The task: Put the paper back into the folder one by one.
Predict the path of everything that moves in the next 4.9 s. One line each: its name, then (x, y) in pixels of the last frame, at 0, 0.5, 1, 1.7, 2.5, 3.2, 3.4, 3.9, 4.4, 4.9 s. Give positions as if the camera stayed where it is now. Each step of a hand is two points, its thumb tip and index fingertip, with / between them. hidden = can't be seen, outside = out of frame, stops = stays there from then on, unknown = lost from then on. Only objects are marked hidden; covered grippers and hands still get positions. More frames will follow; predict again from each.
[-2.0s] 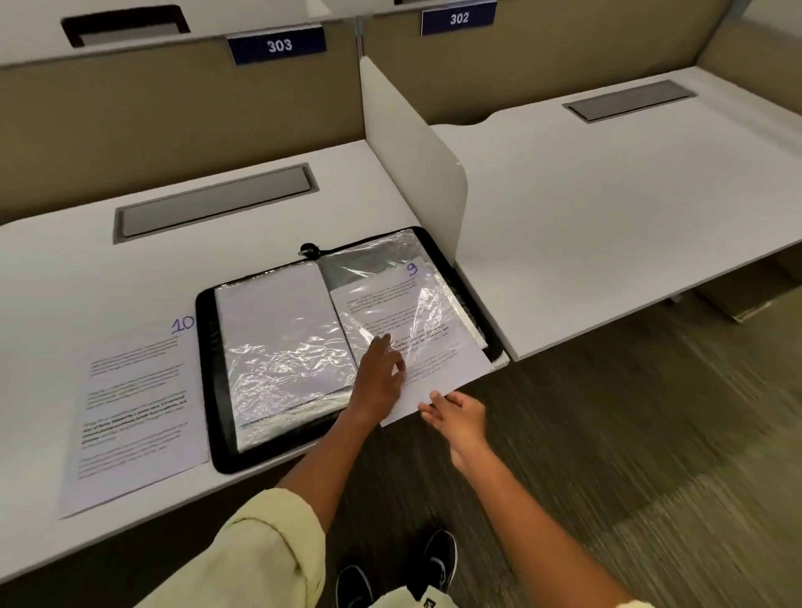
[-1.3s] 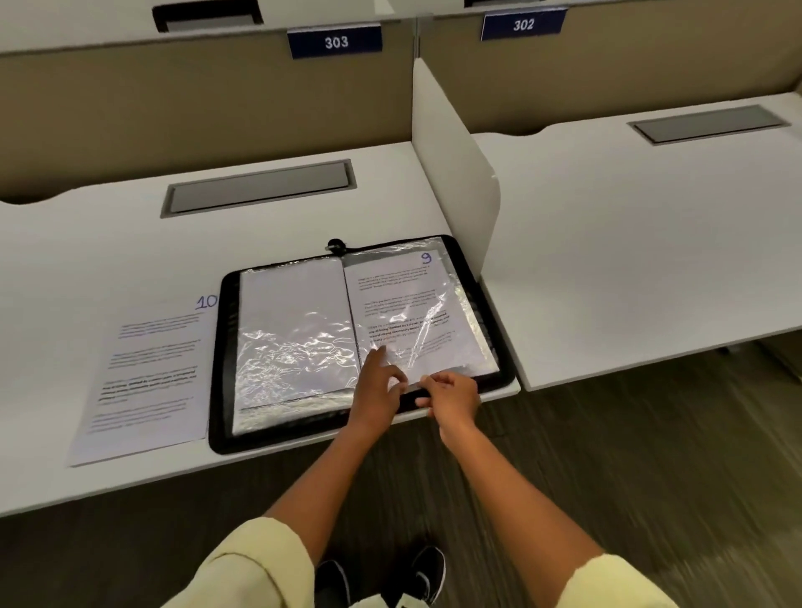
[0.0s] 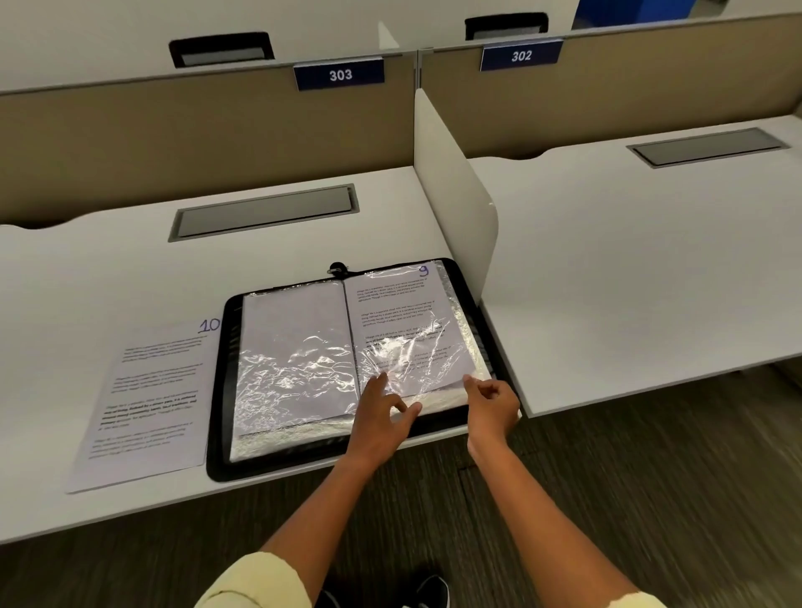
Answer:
printed sheet numbered 9: (409, 328) (375, 310) (301, 324) (297, 353) (302, 349) stops
printed sheet numbered 10: (148, 401) (148, 401) (148, 401) (148, 401) (148, 401) (147, 398) (141, 398) (105, 401) (156, 412) (255, 392)
left hand: (419, 406)/(408, 418) (395, 322)/(385, 346) (266, 360)/(254, 387) (220, 394)/(206, 396) (133, 425)/(123, 392) (134, 425)/(123, 392) (132, 426)/(123, 393) (88, 386)/(46, 371) (138, 392)/(145, 394) (219, 387)/(221, 383)
right hand: (468, 376)/(474, 387) (375, 368)/(393, 355) (325, 406)/(333, 385) (301, 389)/(308, 388) (178, 360)/(196, 324) (170, 336)/(185, 308) (177, 340)/(180, 306) (140, 323)/(149, 299) (227, 319)/(222, 313) (346, 349)/(343, 347)

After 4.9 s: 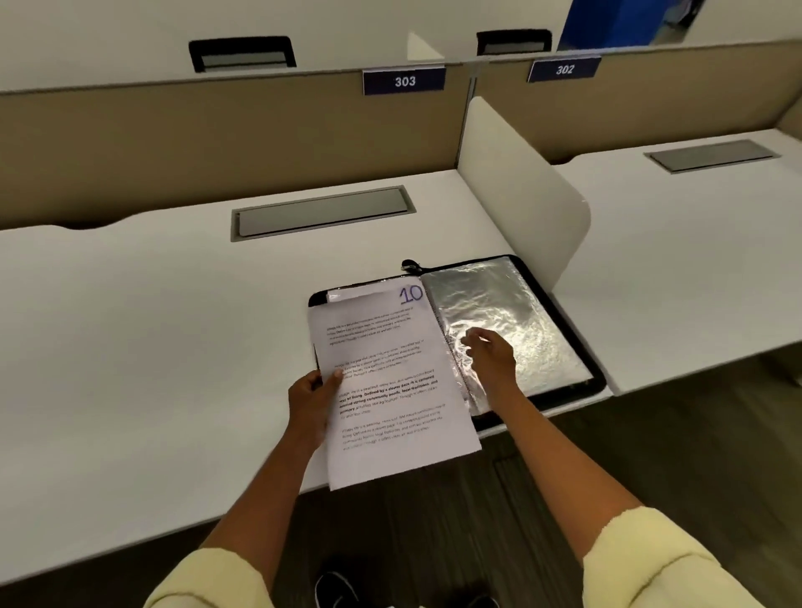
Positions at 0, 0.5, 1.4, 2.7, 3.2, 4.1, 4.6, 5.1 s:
printed sheet numbered 10: (388, 379) (499, 390) (621, 426) (614, 468) (598, 475) (572, 473) (563, 469) (579, 472)
left hand: (345, 376)/(344, 373) (445, 387)/(440, 381) (512, 399)/(509, 392) (512, 382)/(513, 386) stops
right hand: (467, 336)/(464, 334) (620, 398)/(554, 394) (648, 496)/(650, 485) (646, 551)/(651, 539) (633, 556)/(637, 545) (617, 549)/(610, 541) (573, 544)/(590, 534) (711, 504)/(649, 482)

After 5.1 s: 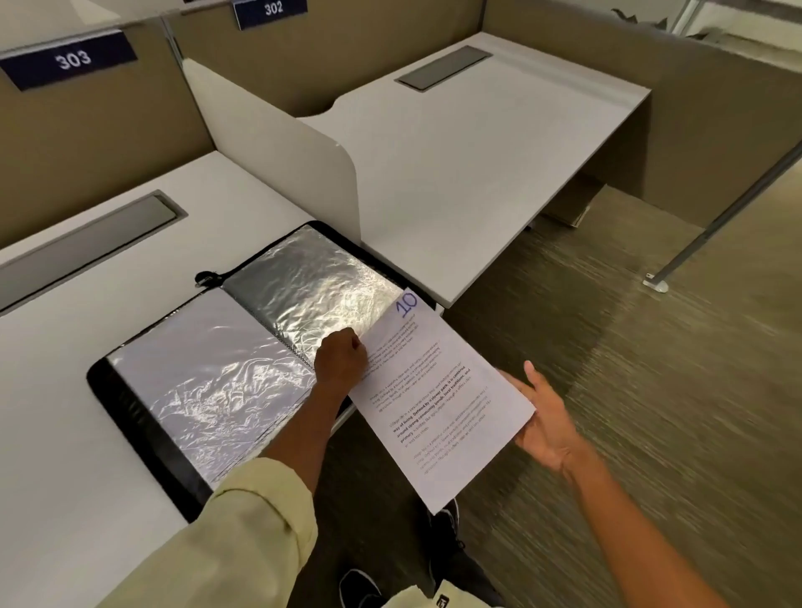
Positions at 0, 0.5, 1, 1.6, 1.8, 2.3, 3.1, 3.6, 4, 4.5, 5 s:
printed sheet numbered 10: (434, 396) (430, 397) (421, 409) (419, 383) (417, 384) (415, 384) (414, 376) (376, 341) (356, 326) (335, 304) (320, 297)
left hand: (355, 347)/(355, 352) (365, 334)/(357, 342) (369, 319)/(371, 322) (370, 346)/(356, 332) (362, 362)/(350, 348) (354, 363)/(350, 351) (355, 354)/(356, 342) (356, 350)/(359, 340) (356, 351)/(361, 348) stops
right hand: (523, 365)/(482, 372) (453, 362)/(439, 355) (425, 353)/(405, 318) (410, 320)/(418, 317) (416, 325)/(429, 322) (460, 363)/(475, 351) (471, 414)/(472, 409) (430, 373)/(431, 367) (405, 366)/(406, 364) (380, 348)/(382, 350) (362, 334)/(364, 334)

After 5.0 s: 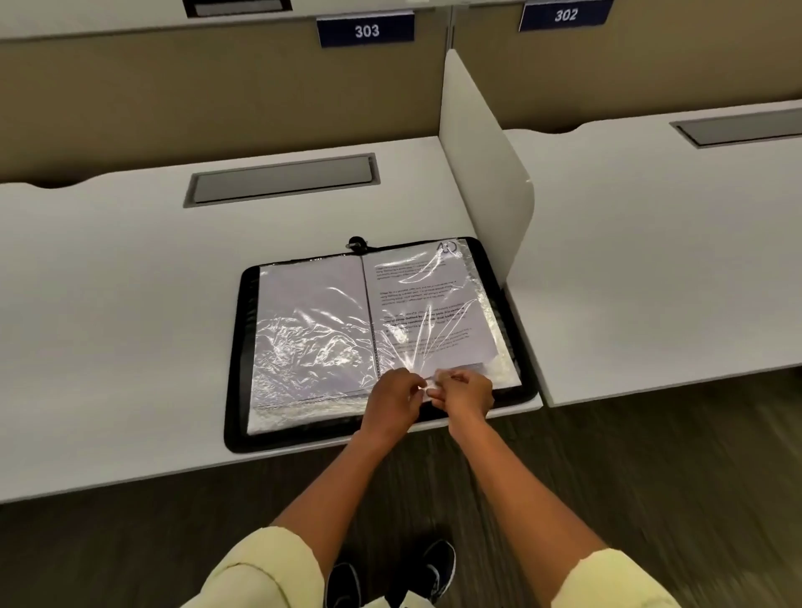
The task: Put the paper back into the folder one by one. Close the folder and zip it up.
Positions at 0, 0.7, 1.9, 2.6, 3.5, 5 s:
black zippered document folder: (376, 338) (376, 338) (376, 342) (370, 336) (248, 328) (188, 319)
printed sheet numbered 9: (315, 330) (315, 330) (315, 330) (307, 327) (162, 324) hidden
printed sheet numbered 10: (429, 313) (428, 312) (428, 312) (426, 309) (293, 293) (111, 301)
left hand: (421, 389)/(425, 383) (365, 367)/(366, 365) (247, 370)/(235, 364) (234, 355)/(233, 364) (67, 352)/(67, 354) (69, 264)/(69, 268)
right hand: (439, 374)/(441, 375) (472, 379)/(470, 386) (485, 362)/(517, 352) (506, 328)/(520, 336) (384, 296)/(391, 308) (261, 325)/(259, 357)

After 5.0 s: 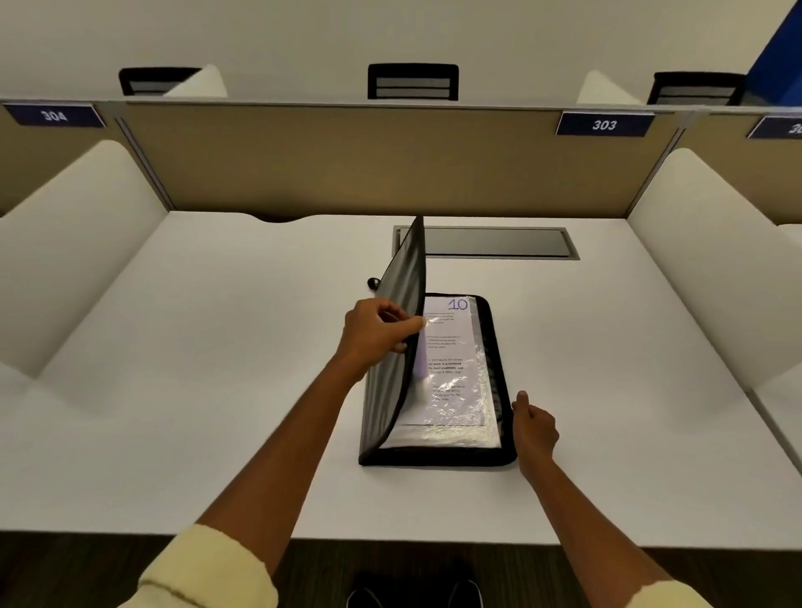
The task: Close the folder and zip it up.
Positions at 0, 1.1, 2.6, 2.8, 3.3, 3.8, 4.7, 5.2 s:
black zippered document folder: (434, 374) (437, 375) (442, 386) (442, 386) (442, 386) (443, 385) (443, 385) (442, 391)
left hand: (421, 321)/(407, 322) (442, 402)/(394, 377) (370, 326)/(362, 335) (358, 309)/(358, 308) (357, 297)/(361, 284) (361, 291)/(365, 285) (358, 292)/(360, 288) (348, 295)/(348, 291)
right hand: (523, 396)/(509, 427) (520, 382)/(509, 410) (471, 327)/(479, 325) (429, 306)/(432, 303) (389, 280)/(381, 278) (369, 279)/(372, 288) (389, 286)/(393, 285) (445, 287)/(451, 281)

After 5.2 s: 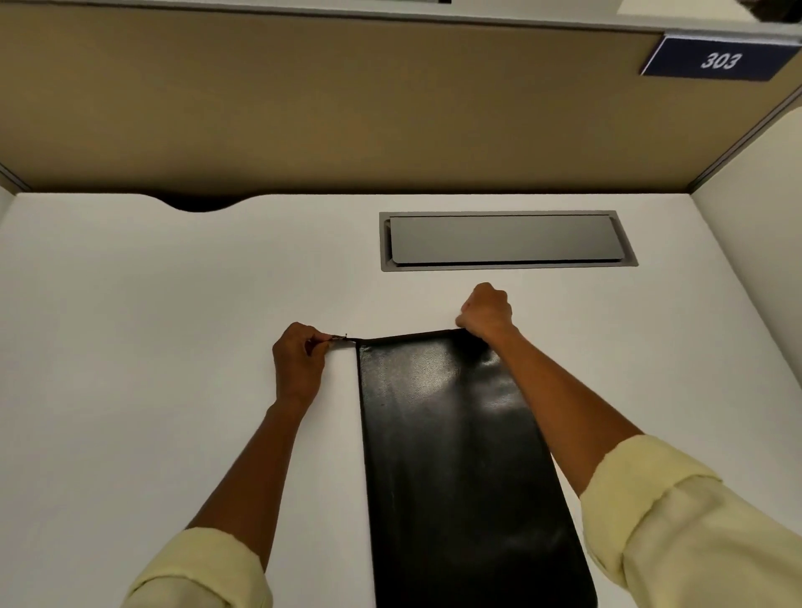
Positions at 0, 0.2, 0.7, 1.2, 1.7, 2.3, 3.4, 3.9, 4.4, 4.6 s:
black zippered document folder: (461, 466) (459, 463) (454, 460) (450, 459) (466, 445) (537, 361) (538, 356) (535, 354) (543, 360) (546, 360)
left hand: (322, 345)/(323, 342) (322, 345)/(323, 340) (368, 333)/(376, 313) (461, 334)/(450, 332) (418, 294)/(415, 299) (346, 325)/(371, 333) (359, 349)/(354, 360) (358, 336)/(364, 328) (364, 340)/(368, 335) (356, 343)/(349, 352)
right hand: (462, 323)/(469, 310) (500, 326)/(507, 321) (511, 327)/(518, 336) (515, 391)/(534, 406) (523, 370)/(521, 368) (521, 307)/(522, 288) (352, 363)/(370, 355) (348, 327)/(368, 320) (355, 324)/(369, 313) (349, 330)/(369, 318)

